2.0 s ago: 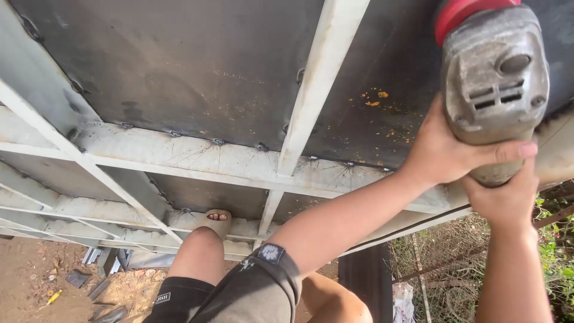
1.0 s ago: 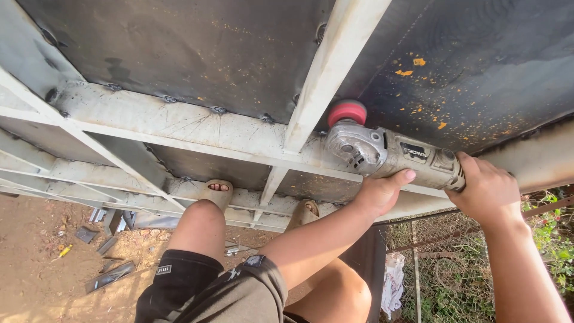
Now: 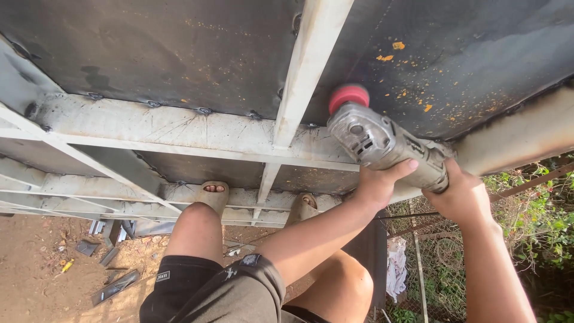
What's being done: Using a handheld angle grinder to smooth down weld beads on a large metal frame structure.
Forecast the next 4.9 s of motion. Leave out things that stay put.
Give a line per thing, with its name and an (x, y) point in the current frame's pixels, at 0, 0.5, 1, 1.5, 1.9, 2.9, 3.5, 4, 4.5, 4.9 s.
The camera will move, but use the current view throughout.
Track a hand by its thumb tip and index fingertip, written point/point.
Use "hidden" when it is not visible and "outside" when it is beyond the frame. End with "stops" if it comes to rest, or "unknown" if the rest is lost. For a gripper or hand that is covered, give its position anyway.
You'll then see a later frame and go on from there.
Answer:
gray corded angle grinder with red wheel: (390, 145) (380, 160) (456, 98) (385, 160) (408, 149) (387, 172) (392, 174) (363, 195) (373, 178) (371, 177)
left hand: (413, 164)/(398, 137) (403, 165)/(384, 150) (495, 134)/(451, 100) (412, 161)/(379, 155) (439, 167)/(394, 144) (407, 178)/(384, 158) (419, 176)/(412, 153) (385, 175)/(373, 168) (398, 165)/(390, 151) (397, 165)/(388, 148)
right hand: (425, 191)/(442, 167) (425, 210)/(434, 186) (447, 180)/(455, 170) (425, 226)/(426, 207) (422, 219)/(439, 209) (377, 259)/(382, 232) (357, 247)/(353, 241) (339, 258)/(336, 264) (333, 251)/(330, 235) (335, 246)/(330, 229)

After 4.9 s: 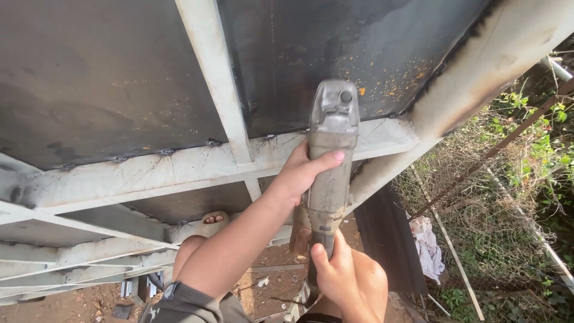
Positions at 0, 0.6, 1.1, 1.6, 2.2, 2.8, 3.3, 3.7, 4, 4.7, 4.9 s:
gray corded angle grinder with red wheel: (330, 170) (317, 188) (349, 140) (335, 174) (335, 184) (365, 147) (352, 160) (374, 159) (357, 175) (359, 185) (360, 182)
left hand: (342, 154)/(337, 140) (330, 169)/(324, 161) (368, 122)/(359, 102) (350, 159)/(343, 149) (351, 164)/(341, 158) (393, 138)/(369, 118) (383, 149)/(358, 135) (411, 144)/(381, 131) (374, 153)/(364, 149) (372, 160)/(370, 159) (372, 156)/(372, 158)
right hand: (316, 245)/(314, 230) (305, 249)/(303, 237) (323, 220)/(323, 219) (317, 242)/(316, 230) (321, 243)/(317, 236) (335, 219)/(336, 221) (332, 228)/(332, 231) (344, 224)/(338, 231) (340, 238)/(339, 236) (349, 240)/(345, 244) (361, 243)/(355, 247)

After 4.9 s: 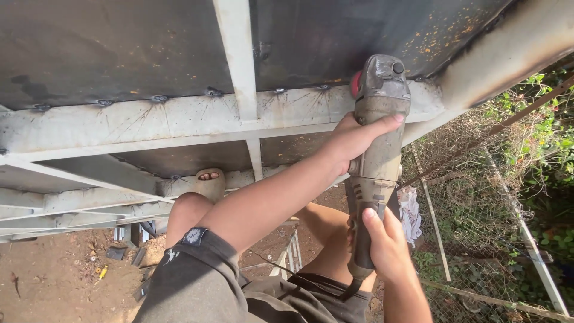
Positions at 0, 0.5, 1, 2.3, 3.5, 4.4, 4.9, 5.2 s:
gray corded angle grinder with red wheel: (378, 148) (386, 148) (371, 146) (358, 149) (399, 151) (409, 151) (477, 114) (425, 145)
left hand: (402, 119)/(395, 123) (394, 117)/(398, 120) (378, 114)/(378, 112) (364, 111)/(361, 111) (417, 115)/(411, 120) (424, 114)/(423, 118) (510, 77)/(496, 65) (457, 106)/(427, 111)
right hand: (368, 211)/(360, 215) (388, 207)/(380, 218) (385, 211)/(368, 214) (368, 212)/(357, 223) (382, 215)/(381, 211) (393, 210)/(392, 216) (426, 205)/(426, 211) (397, 210)/(397, 210)

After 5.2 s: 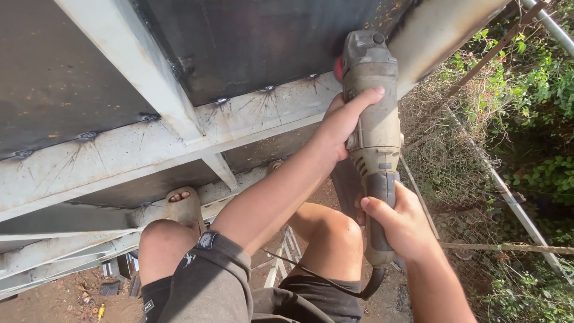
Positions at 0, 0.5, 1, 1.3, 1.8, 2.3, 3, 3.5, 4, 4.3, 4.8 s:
gray corded angle grinder with red wheel: (374, 130) (411, 99) (434, 82) (388, 115) (435, 83) (381, 118) (410, 80) (387, 123) (389, 121) (373, 133) (369, 135)
left hand: (393, 87)/(371, 93) (433, 61)/(416, 42) (460, 39)/(444, 20) (418, 81)/(391, 82) (478, 39)/(443, 29) (395, 86)/(383, 84) (420, 64)/(417, 35) (412, 86)/(388, 89) (406, 78)/(385, 87) (390, 88)/(370, 97) (385, 91)/(366, 99)
right hand: (361, 200)/(362, 199) (380, 187)/(375, 187) (393, 174)/(388, 173) (371, 186)/(369, 187) (384, 171)/(386, 172) (357, 190)/(363, 184) (356, 162)/(365, 158) (375, 184)/(373, 186) (380, 183)/(380, 190) (367, 187)/(368, 194) (364, 191)/(367, 198)

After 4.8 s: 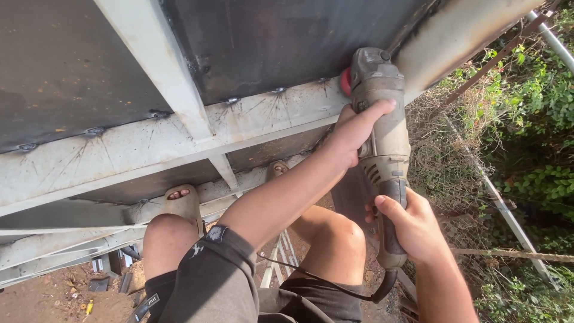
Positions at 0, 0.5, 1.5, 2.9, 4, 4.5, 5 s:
gray corded angle grinder with red wheel: (382, 142) (418, 107) (385, 124) outside outside (493, 5) (447, 42)
left hand: (403, 99)/(380, 106) (436, 77)/(434, 71) (405, 105)/(391, 110) unknown
right hand: (375, 197)/(376, 204) (383, 185)/(400, 184) (377, 195)/(403, 178) outside (448, 100)/(503, 70) (409, 127)/(459, 104) (392, 150)/(430, 127)

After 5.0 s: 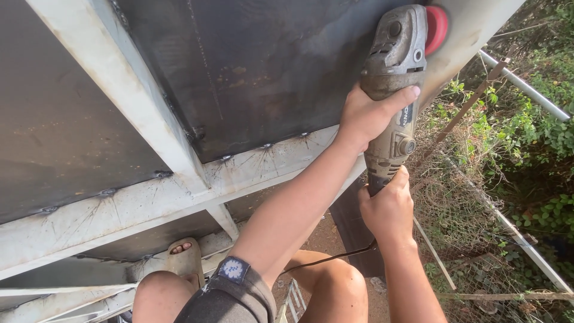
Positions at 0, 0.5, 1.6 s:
gray corded angle grinder with red wheel: (395, 99) (376, 127) (365, 163)
left hand: (425, 87)/(384, 79) (402, 117)/(368, 109) (385, 140)/(358, 152)
right hand: (372, 191)/(402, 167) (359, 208)/(386, 187) (369, 238)/(389, 219)

